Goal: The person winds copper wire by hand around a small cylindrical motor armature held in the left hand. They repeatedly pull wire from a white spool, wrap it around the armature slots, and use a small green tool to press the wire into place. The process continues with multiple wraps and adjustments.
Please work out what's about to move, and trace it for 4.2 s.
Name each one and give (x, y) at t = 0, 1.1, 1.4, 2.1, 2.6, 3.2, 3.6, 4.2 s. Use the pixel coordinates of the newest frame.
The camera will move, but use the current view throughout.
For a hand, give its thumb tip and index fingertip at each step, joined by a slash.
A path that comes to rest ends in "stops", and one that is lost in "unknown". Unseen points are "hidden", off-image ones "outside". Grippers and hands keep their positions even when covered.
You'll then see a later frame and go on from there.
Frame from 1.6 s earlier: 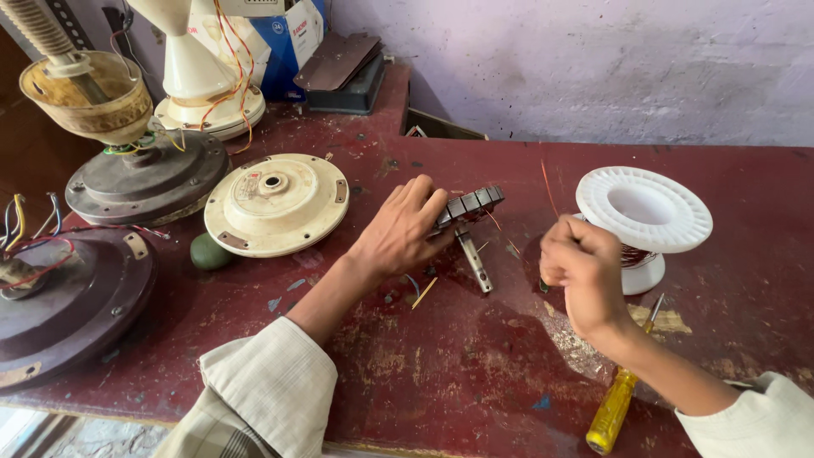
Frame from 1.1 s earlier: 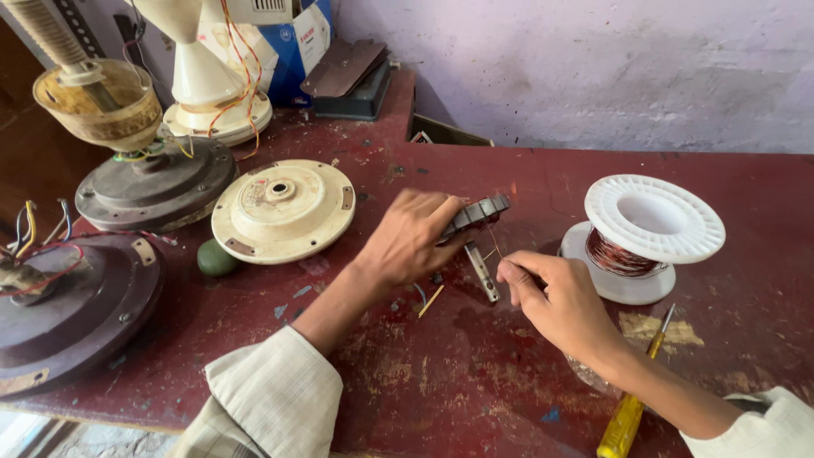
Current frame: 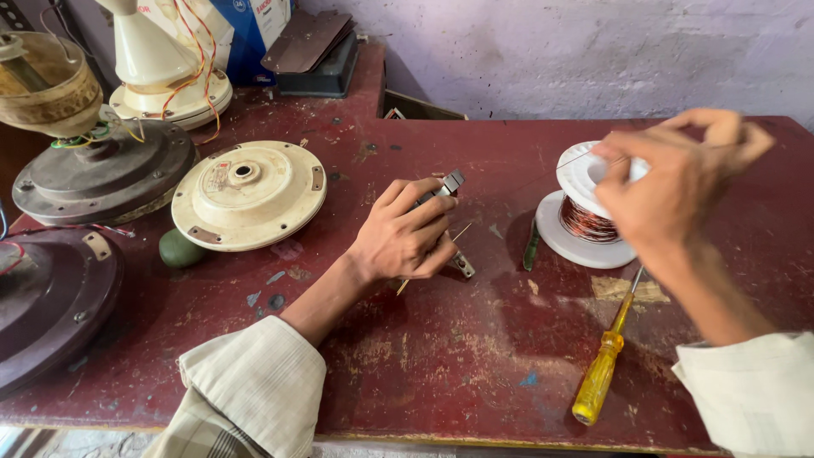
metal motor armature with shaft: (440, 195) (418, 199) (416, 199) (428, 227) (441, 256) stops
white spool of copper wire: (598, 206) (580, 202) (640, 192) (510, 234) (450, 143) (447, 143) (543, 135) (410, 141)
left hand: (450, 236)/(441, 221) (463, 256)/(469, 201) (459, 245)/(465, 200) (462, 199)/(460, 196) (366, 164)/(381, 158) (431, 215)/(418, 191) (412, 197)/(396, 131) (293, 124)/(321, 147)
right hand: (634, 152)/(613, 153) (581, 201)/(575, 159) (638, 124)/(628, 113) (558, 178)/(529, 183) (536, 227)/(574, 174) (575, 189)/(527, 213) (551, 184)/(542, 197) (504, 227)/(507, 261)

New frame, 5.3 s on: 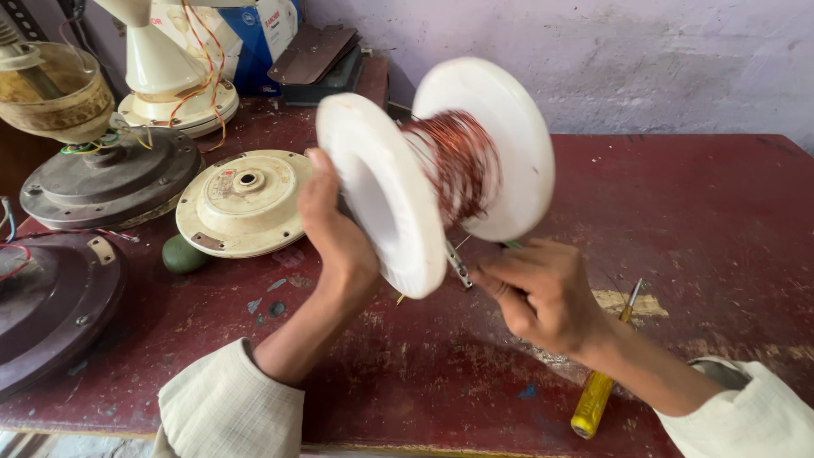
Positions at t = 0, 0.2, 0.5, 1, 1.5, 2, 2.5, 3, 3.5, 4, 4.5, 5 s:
metal motor armature with shaft: (452, 257) (452, 257) (452, 257) (452, 257) (452, 257) (452, 257) (452, 257) (432, 205) (458, 195) (448, 199) stops
white spool of copper wire: (435, 172) (314, 108) (349, 191) (465, 220) (427, 251) (496, 279) (513, 272) (606, 277) (624, 269) (615, 250) stops
small flat green tool: (511, 244) (511, 244) (511, 244) (511, 244) (511, 244) (511, 244) (511, 244) (511, 244) (511, 244) (511, 244) (493, 237) (485, 239)
left hand: (310, 164)/(362, 160) (167, 128)/(228, 152) (210, 101)/(247, 163) (394, 164)/(405, 187) (346, 168)/(358, 216) (428, 190)/(459, 222) (439, 214)/(463, 241) (480, 257)/(475, 232) (414, 216)/(414, 199) (436, 219)/(432, 188) (437, 221)/(428, 198) (433, 226)/(423, 205)
right hand: (484, 274)/(482, 284) (495, 281)/(485, 288) (662, 213)/(633, 215) (489, 253)/(480, 255) (550, 230)/(536, 234) (579, 188)/(571, 180) (529, 255)/(532, 241) (605, 207)/(577, 212) (623, 207)/(604, 201) (639, 157)/(639, 143) (521, 271)/(519, 223) (523, 256)/(507, 234)

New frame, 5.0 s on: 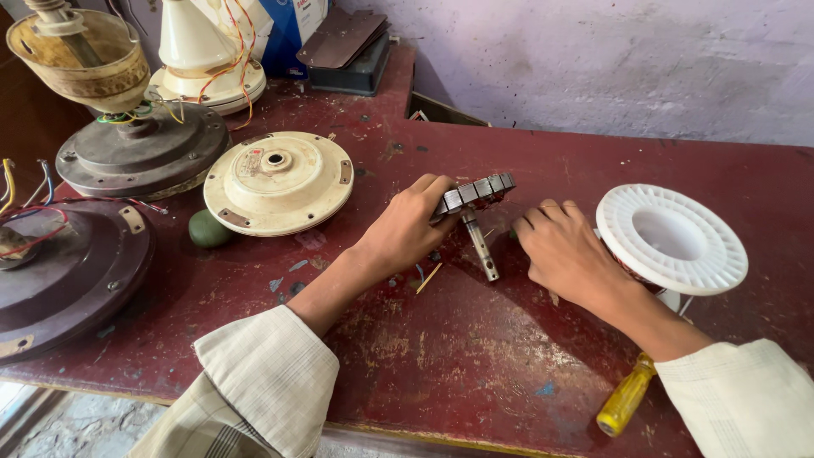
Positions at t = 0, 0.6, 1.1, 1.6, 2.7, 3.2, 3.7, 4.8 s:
metal motor armature with shaft: (472, 196) (474, 196) (477, 208) (485, 218) (490, 212) (494, 211) (484, 222) (490, 216)
small flat green tool: (514, 233) hidden hidden hidden (538, 224) (552, 225) hidden (540, 234)
left hand: (457, 217)/(448, 196) (455, 220)/(448, 195) (463, 229)/(450, 206) (484, 237)/(471, 199) (489, 236)/(499, 187) (486, 236)/(498, 183) (488, 238)/(498, 192) (492, 232)/(501, 184)
right hand: (544, 254)/(529, 230) (517, 229)/(501, 227) (530, 212)/(521, 185) (522, 209)/(516, 189) (522, 228)/(501, 206) (534, 218)/(507, 197) (524, 223)/(497, 201) (524, 237)/(499, 209)

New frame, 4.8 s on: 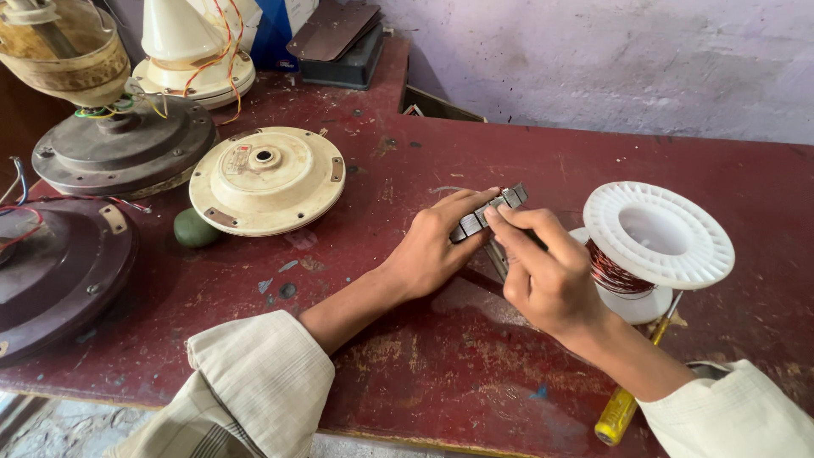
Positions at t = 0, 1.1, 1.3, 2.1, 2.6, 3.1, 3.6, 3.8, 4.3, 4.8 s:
left hand: (486, 233)/(496, 184) (487, 232)/(496, 187) (489, 231)/(494, 189) (488, 229)/(484, 207) (490, 230)/(479, 208) stops
right hand: (519, 238)/(494, 210) (524, 230)/(500, 208) (533, 224)/(507, 200) (526, 230)/(500, 206) (522, 227)/(499, 204) (526, 228)/(496, 201) (533, 219)/(507, 199) (531, 221)/(506, 198) (519, 213)/(497, 193) (530, 220)/(505, 197)

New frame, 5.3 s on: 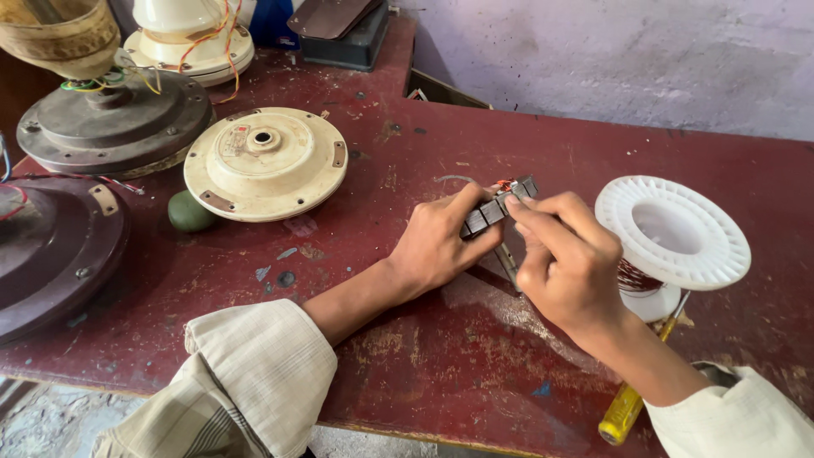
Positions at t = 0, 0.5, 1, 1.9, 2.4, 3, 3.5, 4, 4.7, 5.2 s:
right hand: (537, 216)/(514, 194) (525, 217)/(508, 197) (522, 213)/(510, 194) (531, 230)/(509, 201) (529, 232)/(510, 206) (525, 219)/(506, 197) (533, 225)/(510, 194) (533, 227)/(512, 202) (534, 221)/(515, 195) (536, 217)/(525, 201)

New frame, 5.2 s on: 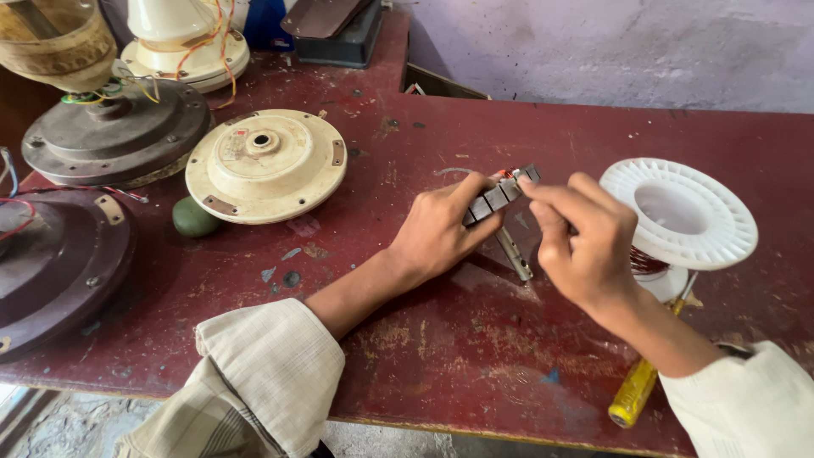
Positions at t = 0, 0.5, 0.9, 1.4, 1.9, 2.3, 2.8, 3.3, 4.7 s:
right hand: (536, 202)/(524, 187) (535, 192)/(530, 172) (526, 237)/(496, 210) (515, 213)/(493, 188) (521, 206)/(505, 186) (517, 204)/(502, 186) (514, 211)/(506, 192) (513, 201)/(501, 184) (518, 205)/(507, 188)

